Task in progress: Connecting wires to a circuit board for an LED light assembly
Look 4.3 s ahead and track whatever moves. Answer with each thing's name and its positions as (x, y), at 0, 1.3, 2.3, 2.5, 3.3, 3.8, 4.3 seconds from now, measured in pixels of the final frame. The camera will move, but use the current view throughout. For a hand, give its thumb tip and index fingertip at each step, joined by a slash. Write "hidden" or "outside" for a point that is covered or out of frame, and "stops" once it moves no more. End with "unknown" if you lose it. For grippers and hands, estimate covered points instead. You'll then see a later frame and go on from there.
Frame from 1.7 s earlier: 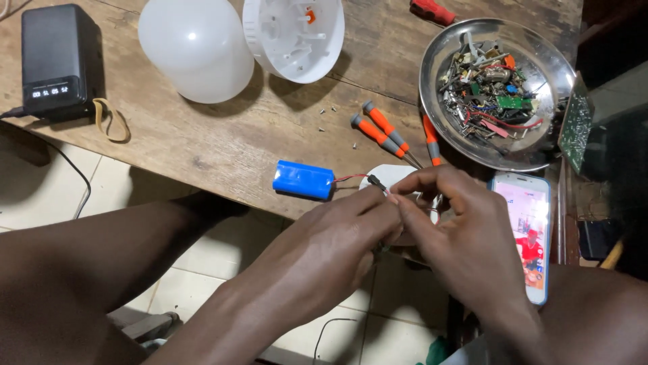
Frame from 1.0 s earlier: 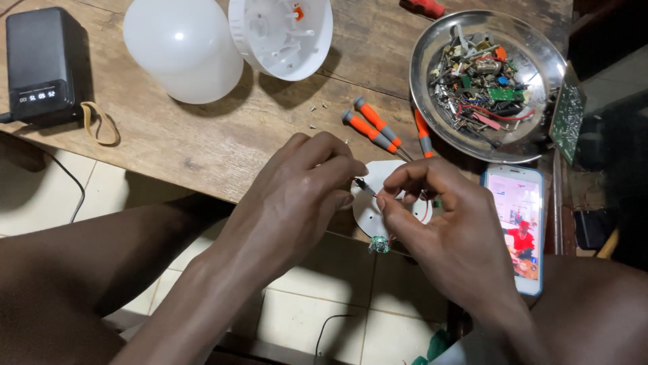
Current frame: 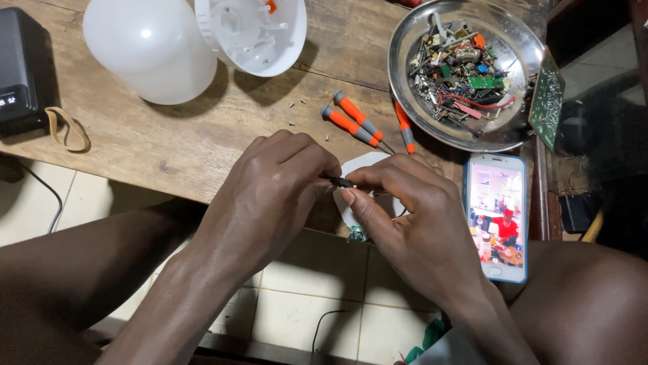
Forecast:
blue battery pack with lead: hidden hidden (294, 180) (292, 178) (292, 186) (292, 191) (249, 177)
small green circuit board with wires: (357, 234) (359, 237) (361, 241) (359, 240) (358, 239) (362, 239) (374, 209)
small black wire connector: (342, 182) (344, 184) (346, 185) (345, 184) (345, 184) (358, 182) (375, 163)
left hand: (321, 182)/(330, 179) (330, 185)/(330, 181) (337, 186)/(341, 181) (335, 184)/(339, 181) (338, 185)/(344, 181) (328, 175)/(328, 171) (338, 167)/(330, 120)
right hand: (348, 193)/(350, 184) (355, 188)/(358, 192) (355, 192)/(359, 193) (356, 192)/(357, 193) (355, 190)/(355, 194) (365, 187)/(365, 188) (382, 171)/(383, 160)

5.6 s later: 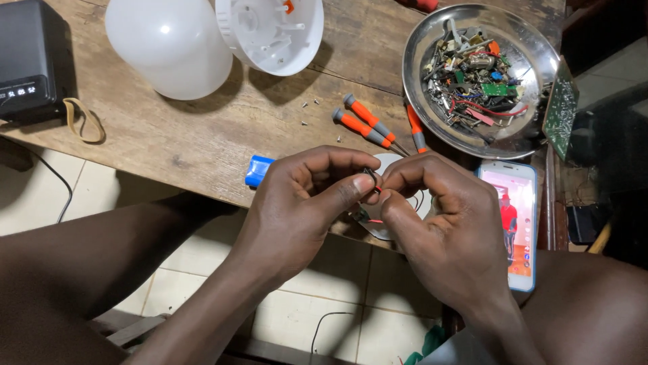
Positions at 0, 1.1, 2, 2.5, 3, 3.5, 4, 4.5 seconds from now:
small green circuit board with wires: (360, 216) (372, 224) (375, 226) (378, 228) (373, 230) (374, 213) (372, 212) (373, 220)
left hand: (369, 180)/(377, 165) (356, 180)/(356, 169) (358, 176)/(367, 162) (376, 183)/(377, 179) (377, 185)/(373, 182) (371, 178)/(375, 176) (355, 164)/(369, 147) (356, 169)/(359, 159)
right hand: (388, 196)/(384, 199) (386, 182)/(409, 156) (391, 182)/(415, 163) (397, 178)/(421, 159) (391, 183)/(411, 162) (386, 182)/(415, 153) (391, 179)/(423, 151) (383, 183)/(418, 158)

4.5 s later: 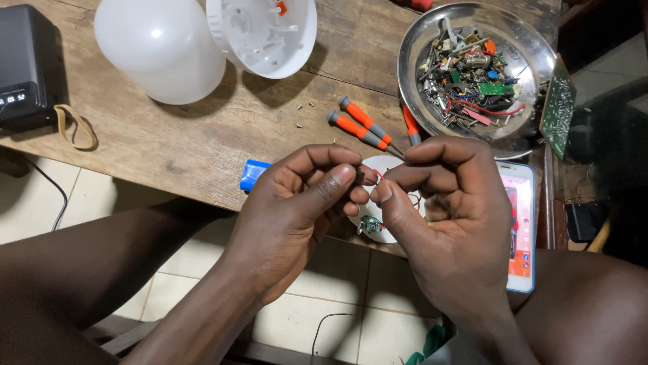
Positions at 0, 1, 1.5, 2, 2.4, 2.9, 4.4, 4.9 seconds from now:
small green circuit board with wires: (370, 224) (375, 231) (366, 219) (366, 221) (364, 219) (366, 213) (374, 218) (377, 240)
small black wire connector: (359, 177) (368, 181) (373, 183) (373, 185) (367, 176) (370, 183) hidden hidden
left hand: (351, 173)/(355, 162) (365, 182)/(370, 170) (367, 183)/(365, 180) (368, 191)/(365, 187) (364, 183)/(357, 173) (368, 188)/(363, 186) (296, 130)/(305, 121) (321, 156)/(335, 147)
right hand: (379, 187)/(414, 161) (383, 191)/(417, 161) (387, 188)/(417, 158) (387, 191)/(414, 160) (387, 186)/(417, 157) (380, 188)/(411, 173) (374, 172)/(383, 169) (456, 160)/(454, 154)

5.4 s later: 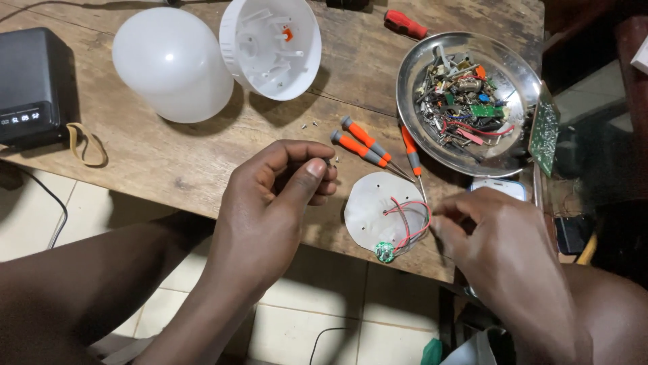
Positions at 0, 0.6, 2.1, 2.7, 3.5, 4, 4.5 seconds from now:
small black wire connector: (328, 162) hidden (368, 204) (371, 214) (365, 202) (367, 204) (368, 208)
thin green-tipped pin tool: hidden (470, 209) (408, 203) (418, 190) (427, 206) (422, 213) (406, 224)
left hand: (317, 162)/(335, 155) (326, 172)/(341, 162) (359, 197)/(370, 195) (365, 207)/(371, 206) (357, 193)/(369, 196) (359, 196)/(369, 198) (362, 197)/(369, 198)
right hand: (439, 222)/(431, 214) (450, 211)/(451, 205) (387, 208)/(389, 195) (390, 202)/(392, 194) (398, 207)/(402, 196) (389, 211)/(398, 204) (382, 214)/(388, 216)

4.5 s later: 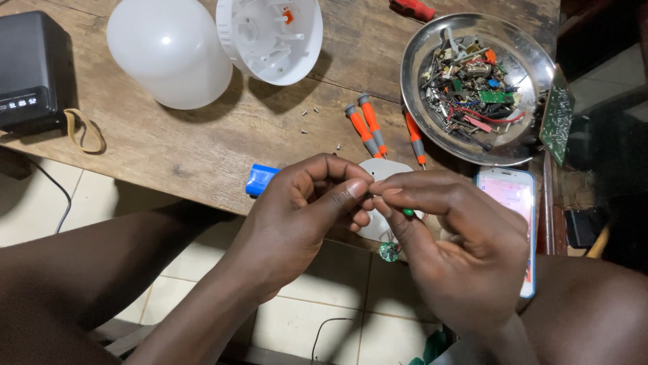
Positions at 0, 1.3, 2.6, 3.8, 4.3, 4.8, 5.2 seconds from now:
blue battery pack with lead: (261, 180) (261, 180) (261, 180) (261, 180) (284, 181) (306, 182) (305, 184)
small green circuit board with wires: (389, 251) (389, 251) (389, 251) (371, 233) (378, 229) (370, 224) (366, 226)
small black wire connector: (369, 195) (359, 191) (349, 176) (366, 185) (376, 178) (363, 179) (354, 181)
thin green-tipped pin tool: (407, 211) (455, 165) hidden hidden hidden hidden hidden
left hand: (362, 183)/(370, 185) (355, 176)/(367, 192) (341, 170)/(356, 167) (363, 192)/(363, 177) (329, 161)/(336, 136) (335, 185)/(333, 176) (334, 189)/(335, 178)
right hand: (382, 200)/(387, 202) (425, 175)/(443, 158) (390, 204)/(400, 203) (380, 194)/(376, 185) (390, 188)/(388, 184) (377, 188)/(378, 181) (368, 190)/(370, 184)

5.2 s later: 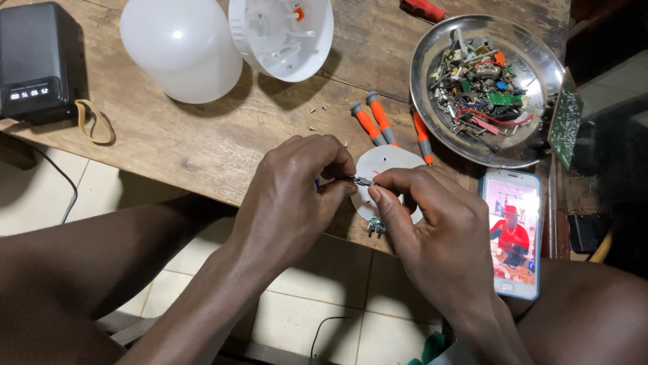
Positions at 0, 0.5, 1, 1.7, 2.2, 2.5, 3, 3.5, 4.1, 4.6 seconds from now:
small black wire connector: (363, 181) (365, 181) (363, 182) (363, 184) (371, 184) (368, 184) (362, 185) (359, 183) (355, 166) (332, 153)
left hand: (343, 189)/(344, 178) (347, 187)/(351, 177) (333, 187)/(340, 179) (345, 189)/(343, 185) (349, 188)/(350, 181) (346, 192)/(342, 181) (342, 191)/(343, 182) (352, 194)/(353, 174) (351, 176)/(361, 164) (333, 164)/(333, 159)
right hand: (377, 191)/(379, 185) (380, 190)/(380, 181) (377, 190)/(380, 184) (379, 191)/(379, 185) (388, 184)/(386, 186) (383, 184)/(384, 189) (378, 189)/(380, 191) (377, 190)/(378, 189) (385, 188)/(374, 175) (379, 189)/(375, 181)

